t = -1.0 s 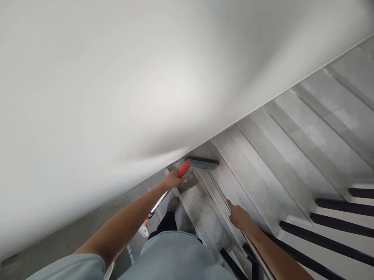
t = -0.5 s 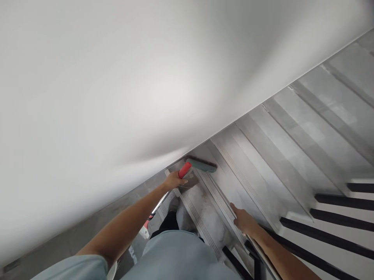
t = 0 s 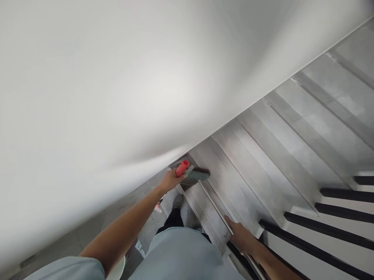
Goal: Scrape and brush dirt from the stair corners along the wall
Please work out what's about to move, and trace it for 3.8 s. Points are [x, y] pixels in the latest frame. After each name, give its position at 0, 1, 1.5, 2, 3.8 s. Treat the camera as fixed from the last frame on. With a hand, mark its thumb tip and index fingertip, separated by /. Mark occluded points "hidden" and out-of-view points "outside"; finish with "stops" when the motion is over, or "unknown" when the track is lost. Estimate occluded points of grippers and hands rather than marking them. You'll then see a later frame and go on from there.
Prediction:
long-handled green scrub brush: [221, 217] [222, 223] [225, 232] [228, 242] outside
red-handled metal scraper pole: [171, 183] [178, 179] [182, 177] [163, 201] [145, 201]
right hand: [234, 235]/[226, 214] [226, 237]/[224, 218] unknown

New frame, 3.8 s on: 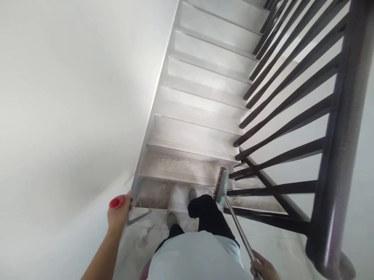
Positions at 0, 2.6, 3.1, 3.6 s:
long-handled green scrub brush: [240, 229] [314, 131] [266, 140] [259, 137]
red-handled metal scraper pole: [122, 208] [307, 126] [307, 104] [323, 97]
left hand: [132, 192]/[130, 199] [323, 136]/[310, 131] [307, 111]/[304, 104] [319, 111]/[318, 105]

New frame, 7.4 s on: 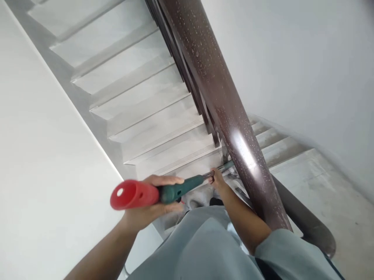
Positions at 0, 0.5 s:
long-handled green scrub brush: [203, 178] [183, 184]
red-handled metal scraper pole: [149, 196] [83, 220]
left hand: [188, 210]/[185, 187] [148, 207]/[138, 184]
right hand: [209, 172]/[213, 174] [191, 176]/[194, 178]

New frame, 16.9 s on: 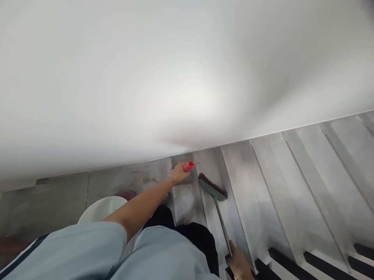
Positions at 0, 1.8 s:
long-handled green scrub brush: [226, 235] [217, 210]
right hand: [231, 258]/[227, 239] [217, 214]/[217, 201]

